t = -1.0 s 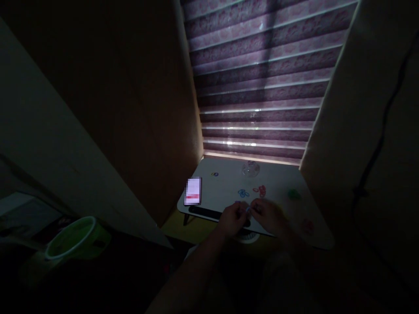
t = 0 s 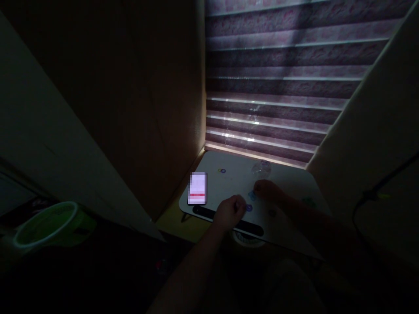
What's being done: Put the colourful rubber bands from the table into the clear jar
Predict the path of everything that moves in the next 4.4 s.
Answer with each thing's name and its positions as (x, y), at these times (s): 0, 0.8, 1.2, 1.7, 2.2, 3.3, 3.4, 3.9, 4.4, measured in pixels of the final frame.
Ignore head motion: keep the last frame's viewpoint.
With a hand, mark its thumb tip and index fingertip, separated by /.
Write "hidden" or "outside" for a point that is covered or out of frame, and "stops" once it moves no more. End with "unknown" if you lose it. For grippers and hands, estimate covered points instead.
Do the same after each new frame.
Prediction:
purple rubber band: (223, 171) (223, 171) (223, 171) (226, 170) hidden (221, 181) stops
purple rubber band: hidden hidden hidden hidden hidden (249, 206) (259, 217) (262, 219) (261, 221)
left hand: (243, 206)/(243, 208) (240, 195)/(240, 191) (222, 172)/(222, 171) (227, 172)/(225, 172) (227, 176)/(225, 175) (250, 209)/(248, 204) (255, 216)/(253, 211) (262, 223)/(260, 217) (259, 223)/(257, 221)
right hand: (256, 192)/(256, 192) (262, 223)/(262, 231) (262, 222)/(262, 230) (262, 222)/(263, 230) (263, 222)/(263, 230) (263, 222)/(260, 223) (263, 222)/(258, 220) (263, 220)/(264, 225) (262, 221)/(262, 223)

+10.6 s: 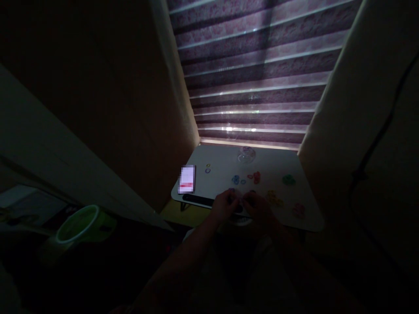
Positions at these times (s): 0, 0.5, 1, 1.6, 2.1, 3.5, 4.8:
purple rubber band: (239, 199) (238, 198) (232, 192) (230, 188) (242, 197) (231, 187) hidden
left hand: (238, 200)/(236, 202) (238, 199)/(235, 201) (233, 192)/(229, 196) (231, 189)/(226, 192) (242, 201)/(237, 201) (232, 188)/(227, 189) (212, 177)/(213, 179)

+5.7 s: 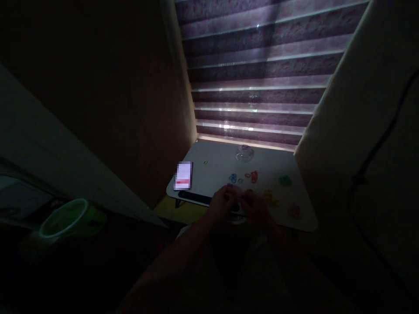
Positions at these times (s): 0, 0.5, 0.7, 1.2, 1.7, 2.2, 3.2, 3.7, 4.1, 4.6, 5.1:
purple rubber band: (238, 196) (237, 198) (238, 198) (239, 199) (239, 199) (240, 199) (239, 199) (220, 192) (218, 191) (220, 189) (227, 185)
left hand: (236, 197)/(234, 195) (237, 198)/(235, 196) (238, 201)/(236, 196) (239, 200)/(236, 199) (239, 199)/(236, 198) (239, 198)/(236, 199) (239, 200)/(235, 200) (221, 190)/(216, 193) (219, 189)/(215, 193) (222, 188)/(217, 191) (230, 185)/(225, 187)

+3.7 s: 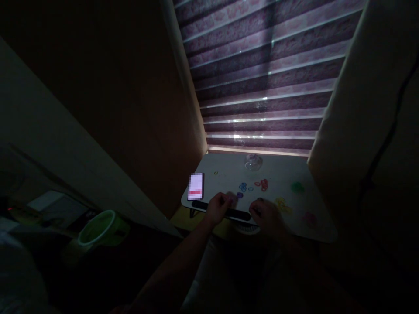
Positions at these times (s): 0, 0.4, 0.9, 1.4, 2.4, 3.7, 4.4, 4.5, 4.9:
purple rubber band: (230, 201) (228, 200) (231, 198) (237, 194) (252, 205) (251, 206) (250, 204) (243, 198) (238, 190)
left hand: (232, 199)/(228, 202) (230, 198)/(226, 202) (233, 197)/(229, 200) (240, 194)/(236, 196) (250, 209)/(247, 207) (247, 206)/(243, 207) (246, 204)/(243, 204) (243, 199)/(240, 200) (238, 191)/(238, 192)

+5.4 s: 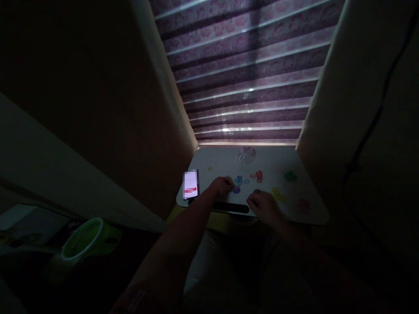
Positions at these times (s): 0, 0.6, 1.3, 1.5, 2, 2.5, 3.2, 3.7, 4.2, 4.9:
yellow rubber band: (210, 168) (210, 168) (210, 168) (210, 168) (210, 168) (216, 170) (225, 174) (245, 199) (249, 201) (250, 202)
bunch of purple rubber bands: (236, 189) (236, 189) (234, 191) (234, 191) (231, 191) stops

